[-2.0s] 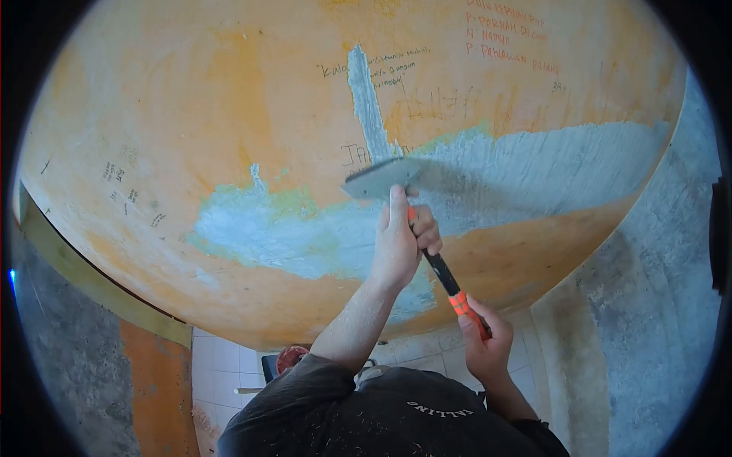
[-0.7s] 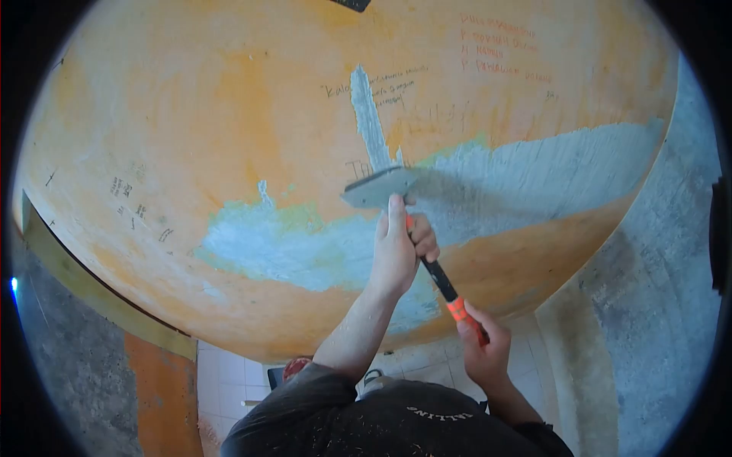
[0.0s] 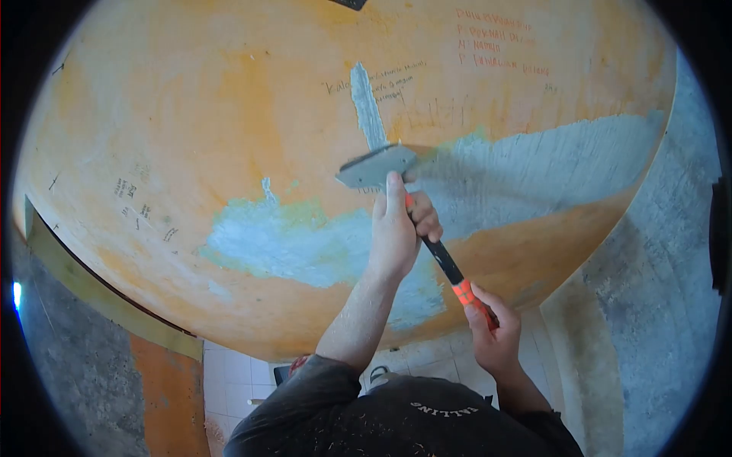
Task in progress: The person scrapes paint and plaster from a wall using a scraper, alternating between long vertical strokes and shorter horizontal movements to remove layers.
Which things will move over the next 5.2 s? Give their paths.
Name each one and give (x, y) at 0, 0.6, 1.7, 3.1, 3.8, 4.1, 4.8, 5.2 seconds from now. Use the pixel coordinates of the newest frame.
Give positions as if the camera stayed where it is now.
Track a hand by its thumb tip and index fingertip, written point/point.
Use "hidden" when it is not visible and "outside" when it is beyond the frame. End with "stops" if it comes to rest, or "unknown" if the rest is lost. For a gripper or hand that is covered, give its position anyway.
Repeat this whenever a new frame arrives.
scraper with black and orange handle: (430, 239) (434, 236) (426, 234) (425, 218) (422, 216) (425, 227) (423, 220) (422, 219)
left hand: (391, 171)/(417, 175) (395, 173)/(420, 178) (390, 165)/(415, 172) (385, 144)/(409, 164) (388, 149)/(412, 161) stops
right hand: (470, 309)/(473, 289) (474, 307)/(477, 287) (465, 304)/(467, 282) (465, 294)/(464, 273) stops

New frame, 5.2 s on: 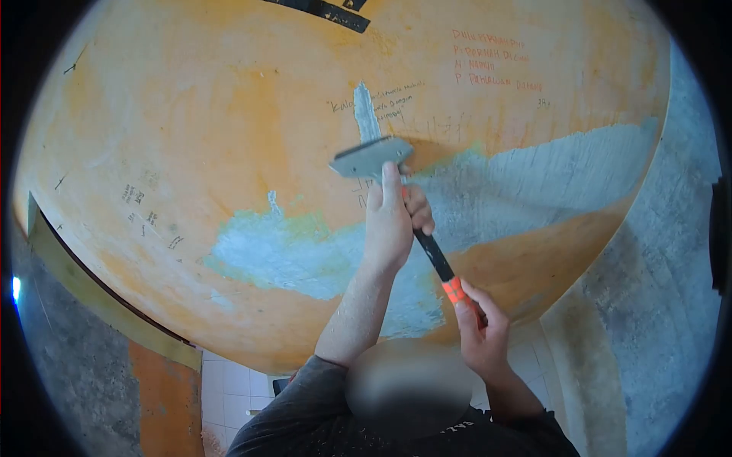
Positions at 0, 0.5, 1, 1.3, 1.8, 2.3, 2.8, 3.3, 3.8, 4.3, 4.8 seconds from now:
scraper with black and orange handle: (421, 231) (422, 235) (423, 220) (424, 214) (419, 205) (425, 199) (427, 203) (430, 191) (433, 279) (438, 251) (447, 249)
left hand: (388, 168)/(414, 177) (387, 165)/(411, 174) (390, 152)/(410, 162) (389, 142)/(411, 152) (382, 128)/(404, 141) (384, 121)/(406, 133) (383, 127)/(409, 138) (381, 108)/(408, 122) (418, 230)/(438, 240) (425, 192)/(441, 203) (432, 191)/(448, 202)
right hand: (462, 307)/(463, 284) (463, 307)/(463, 286) (468, 296)/(467, 274) (474, 293)/(471, 271) (468, 288)/(466, 265) (480, 283)/(475, 259) (481, 286)/(476, 261) (480, 268)/(474, 244) (454, 327)/(429, 330) (463, 308)/(436, 307) (473, 298)/(446, 305)

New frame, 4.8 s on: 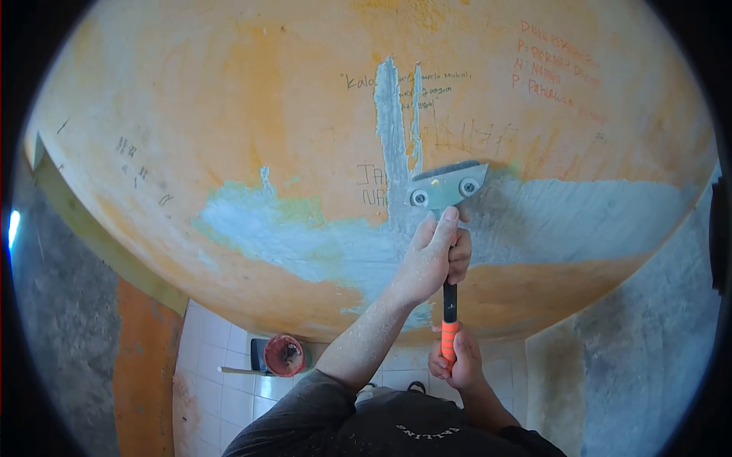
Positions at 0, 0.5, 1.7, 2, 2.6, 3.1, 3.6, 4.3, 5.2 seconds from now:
scraper with black and orange handle: (451, 274) (447, 267) (446, 273) (445, 275) (436, 272) (443, 256) (436, 264) (437, 263) (446, 240)
left hand: (451, 207)/(467, 223) (451, 197)/(466, 217) (452, 195)/(465, 218) (452, 199)/(467, 218) (443, 195)/(461, 215) (446, 174)/(452, 225) (444, 182)/(441, 241) (441, 177)/(469, 205) (448, 143)/(463, 182)

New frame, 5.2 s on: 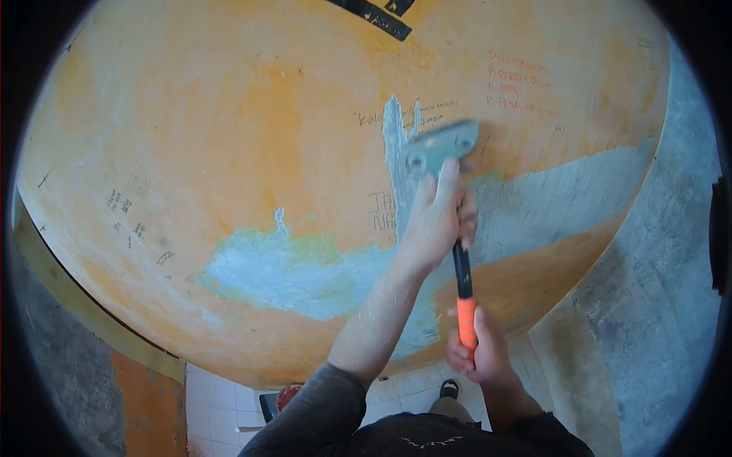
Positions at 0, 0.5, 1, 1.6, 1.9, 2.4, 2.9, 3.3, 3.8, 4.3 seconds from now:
scraper with black and orange handle: (460, 241) (466, 215) (462, 247) (467, 210) (471, 223) (465, 239) (465, 202) (465, 223) (456, 219) (453, 236)
left hand: (450, 161)/(465, 190) (458, 120)/(474, 142) (456, 164)/(468, 180) (457, 112)/(469, 136) (462, 128)/(466, 154) (460, 140)/(462, 166) (459, 105)/(457, 140) (468, 135)/(473, 151) (460, 127)/(463, 145) (456, 139)/(463, 157)
right hand: (481, 310)/(449, 319) (489, 292)/(452, 301) (490, 308)/(454, 316) (500, 284)/(457, 292) (497, 295)/(456, 302) (493, 304)/(453, 313) (495, 279)/(451, 283) (490, 297)/(447, 302) (477, 293)/(435, 294) (479, 302)/(434, 309)

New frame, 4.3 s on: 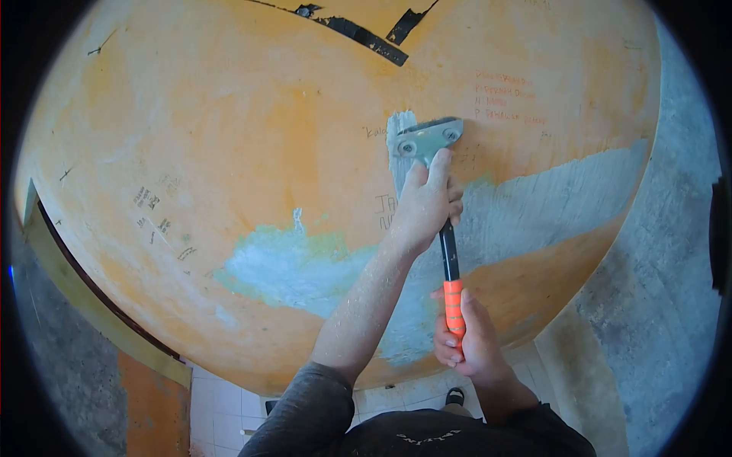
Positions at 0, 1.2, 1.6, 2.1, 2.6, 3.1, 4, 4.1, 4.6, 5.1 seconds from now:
scraper with black and orange handle: (446, 228) (438, 293) (445, 289) (437, 285) (433, 279) (433, 284) (434, 277) (436, 279) (438, 281) (441, 265)
left hand: (446, 147)/(454, 162) (410, 254)/(435, 253) (415, 249)/(444, 254) (406, 247)/(438, 250) (402, 237)/(436, 242) (404, 242)/(437, 250) (402, 232)/(437, 237) (407, 237)/(440, 240) (407, 239)/(439, 243) (406, 218)/(439, 219)
right hand: (471, 286)/(433, 294) (460, 343)/(468, 323) (468, 343)/(462, 322) (464, 345)/(461, 326) (460, 343)/(455, 324) (458, 350)/(454, 331) (461, 342)/(456, 324) (461, 342)/(458, 324) (463, 344)/(458, 326) (467, 333)/(462, 314)

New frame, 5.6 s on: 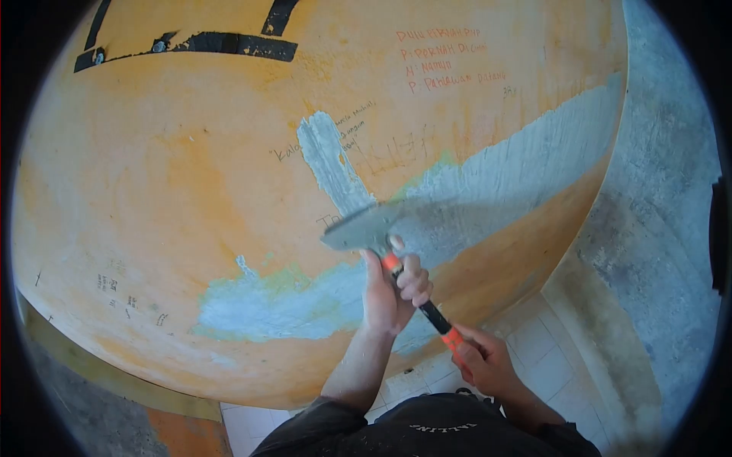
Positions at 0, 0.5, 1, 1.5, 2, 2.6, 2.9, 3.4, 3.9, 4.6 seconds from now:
scraper with black and orange handle: (412, 289) (412, 282) (413, 277) (417, 284) (414, 276) (412, 282) (409, 276) (404, 258) (405, 260) (398, 237)
left hand: (359, 243)/(398, 235) (360, 244)/(399, 238) (355, 234)/(397, 227) (363, 245)/(403, 239) (354, 235)/(397, 228) (352, 244)/(394, 241) (344, 237)/(390, 232) (338, 215)/(381, 204) (334, 213)/(384, 217) (325, 190)/(372, 186)
right hand: (460, 346)/(450, 323) (463, 339)/(451, 319) (465, 336)/(455, 313) (467, 340)/(456, 321) (469, 335)/(457, 313) (469, 341)/(457, 320) (468, 334)/(455, 313) (464, 327)/(450, 300) (468, 328)/(453, 303) (465, 313)/(448, 286)

